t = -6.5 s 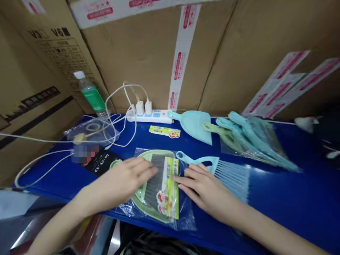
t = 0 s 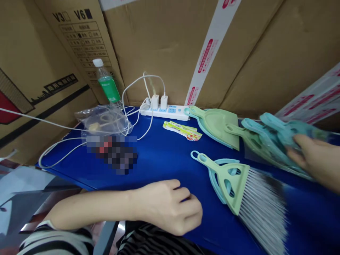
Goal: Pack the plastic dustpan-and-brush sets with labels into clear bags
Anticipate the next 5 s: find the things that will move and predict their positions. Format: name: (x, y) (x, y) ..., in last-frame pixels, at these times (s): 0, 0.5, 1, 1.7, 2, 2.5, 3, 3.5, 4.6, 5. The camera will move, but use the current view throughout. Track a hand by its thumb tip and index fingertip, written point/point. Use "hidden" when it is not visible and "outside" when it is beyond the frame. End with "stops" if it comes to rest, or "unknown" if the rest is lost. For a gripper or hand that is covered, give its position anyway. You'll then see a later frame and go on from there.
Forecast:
light blue plastic dustpan: (291, 137) (201, 163) (182, 179) (171, 178) (173, 176) (175, 174) (175, 175) (174, 176) (173, 188) (176, 189)
light blue hand brush: (293, 137) (203, 161) (184, 176) (170, 176) (172, 174) (173, 171) (172, 172) (172, 172) (171, 184) (174, 185)
yellow-green paper label: hidden (209, 157) (186, 162) (180, 166) (184, 167) (190, 166) (190, 168) (190, 169) (193, 181) (199, 183)
clear plastic bag: (296, 143) (207, 171) (185, 189) (173, 185) (174, 182) (176, 179) (178, 179) (180, 180) (179, 191) (184, 193)
left hand: (197, 212)/(194, 207) (179, 196)/(187, 185) (164, 187)/(168, 169) (144, 179)/(154, 170) (141, 173)/(154, 165) (143, 172)/(159, 163) (140, 171)/(159, 164) (134, 171)/(159, 165) (127, 181)/(157, 170) (131, 185)/(160, 171)
right hand: (282, 131)/(298, 152) (213, 190)/(200, 198) (189, 198)/(190, 188) (212, 171)/(199, 162) (203, 189)/(194, 174) (205, 200)/(214, 215) (217, 188)/(203, 188) (211, 177)/(208, 182) (196, 188)/(184, 161) (199, 185)/(191, 158)

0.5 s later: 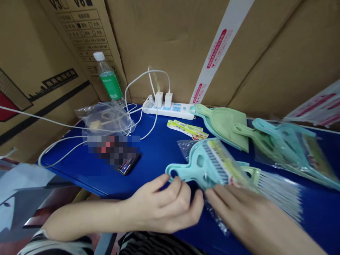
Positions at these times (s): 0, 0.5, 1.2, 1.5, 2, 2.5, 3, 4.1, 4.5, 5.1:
light blue plastic dustpan: (212, 167) (191, 184) (178, 182) (179, 180) (182, 177) (182, 178) (180, 179) (180, 192) (184, 194) (169, 190)
light blue hand brush: (214, 164) (192, 179) (176, 179) (177, 176) (179, 174) (178, 174) (177, 174) (177, 187) (181, 189) (167, 186)
yellow-green paper label: (227, 164) (198, 168) (191, 171) (195, 172) (201, 171) (200, 173) (200, 174) (205, 189) (211, 191) (235, 157)
clear plastic bag: (218, 176) (193, 194) (180, 188) (180, 185) (183, 182) (184, 182) (187, 183) (186, 196) (192, 198) (180, 196)
left hand: (186, 202)/(196, 191) (169, 191)/(173, 171) (149, 182)/(159, 171) (145, 175)/(159, 166) (147, 174)/(163, 164) (144, 173)/(163, 165) (138, 173)/(164, 166) (131, 183)/(162, 172) (134, 188)/(165, 174) (121, 185)/(151, 177)
right hand: (225, 196)/(210, 204) (198, 205)/(197, 193) (221, 175)/(206, 164) (214, 195)/(202, 177) (214, 206)/(224, 222) (227, 193)/(211, 192) (221, 181)/(216, 186) (203, 193)/(191, 164) (207, 189)/(199, 160) (243, 149)/(224, 136)

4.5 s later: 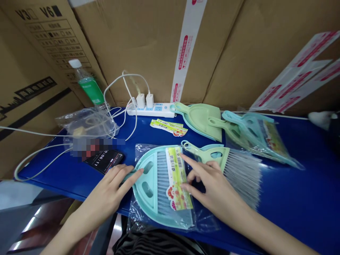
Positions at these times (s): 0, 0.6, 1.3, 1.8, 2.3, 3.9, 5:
light blue plastic dustpan: (160, 186) (149, 185) (147, 186) (161, 180) (176, 173) (181, 158) (210, 164)
light blue hand brush: (159, 183) (149, 182) (148, 182) (160, 176) (173, 168) (179, 152) (203, 159)
yellow-green paper label: (177, 178) (193, 147) (166, 129) (180, 127) stops
clear plastic bag: (169, 189) (161, 189) (160, 189) (169, 184) (183, 176) hidden (83, 128)
left hand: (116, 188)/(144, 170) (104, 187)/(133, 175) (98, 192)/(131, 177) (114, 178)/(141, 168) (135, 182)/(161, 181) unknown
right hand: (184, 179)/(176, 155) (206, 139)/(192, 130) (173, 129)/(168, 131) (182, 179)/(186, 178) (197, 172)/(186, 162) (206, 158)/(192, 147) (193, 190)/(201, 189)

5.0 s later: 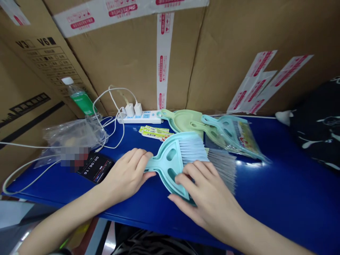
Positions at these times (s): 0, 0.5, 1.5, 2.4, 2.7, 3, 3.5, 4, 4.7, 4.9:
green brush with grey bristles: (219, 164) (219, 164) (219, 164) (219, 164) (189, 174) hidden hidden hidden hidden hidden
light blue plastic dustpan: (180, 163) (171, 148) (176, 121) (193, 123) stops
light blue hand brush: (182, 160) (188, 169) (212, 175) (212, 175) (212, 177) (201, 169) (200, 168) (201, 174) stops
left hand: (156, 171)/(152, 158) (152, 170)/(151, 160) (158, 113)/(156, 112) (175, 117)/(178, 114) (191, 160)/(195, 152) (177, 153)/(178, 150) (174, 156)/(176, 153) (167, 163)/(176, 156) (161, 163)/(171, 157) (161, 164)/(172, 157)
right hand: (169, 188)/(177, 188) (188, 184)/(187, 195) (210, 145)/(212, 144) (215, 141)/(210, 132) (208, 149)/(200, 144) (205, 152)/(196, 145) (203, 153)/(193, 145) (201, 156)/(191, 148) (198, 157)/(191, 151) (198, 157)/(191, 150)

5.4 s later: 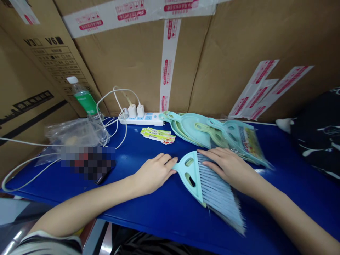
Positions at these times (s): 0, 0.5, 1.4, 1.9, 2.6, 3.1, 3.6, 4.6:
green brush with grey bristles: (205, 190) (209, 199) hidden hidden (211, 198) hidden hidden (214, 199)
light blue hand brush: (202, 178) (205, 182) (206, 181) (207, 181) (209, 182) (210, 183) (209, 178) (213, 181)
left hand: (176, 171)/(177, 160) (176, 171)/(179, 159) (170, 167)/(175, 164) (169, 167)/(176, 161) (177, 170)/(180, 160) (177, 173)/(181, 161) (176, 165)/(181, 156) (166, 163)/(177, 153)
right hand: (202, 160)/(194, 154) (192, 191)/(178, 160) (199, 203)/(183, 161) (200, 203)/(185, 157) (202, 180)/(193, 154) (209, 170)/(198, 151) (209, 165)/(199, 150) (220, 149)/(211, 140)

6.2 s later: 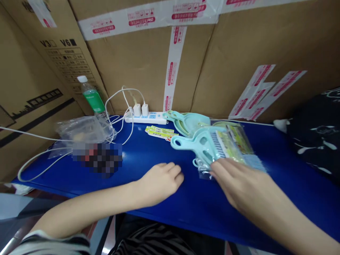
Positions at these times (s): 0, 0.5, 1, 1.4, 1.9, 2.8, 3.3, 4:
bagged blue dustpan-and-brush set: (220, 147) (160, 173) (158, 175) (164, 173) (164, 171) (166, 168) stops
left hand: (178, 181)/(179, 176) (138, 178)/(144, 163) (138, 174)/(146, 161) (139, 167)/(150, 157) stops
right hand: (221, 166)/(216, 180) (153, 199)/(151, 203) (196, 169)/(184, 159) (213, 166)/(191, 158) (176, 195)/(172, 178) (202, 180)/(195, 184) (197, 169)/(186, 164) (187, 161)/(189, 172)

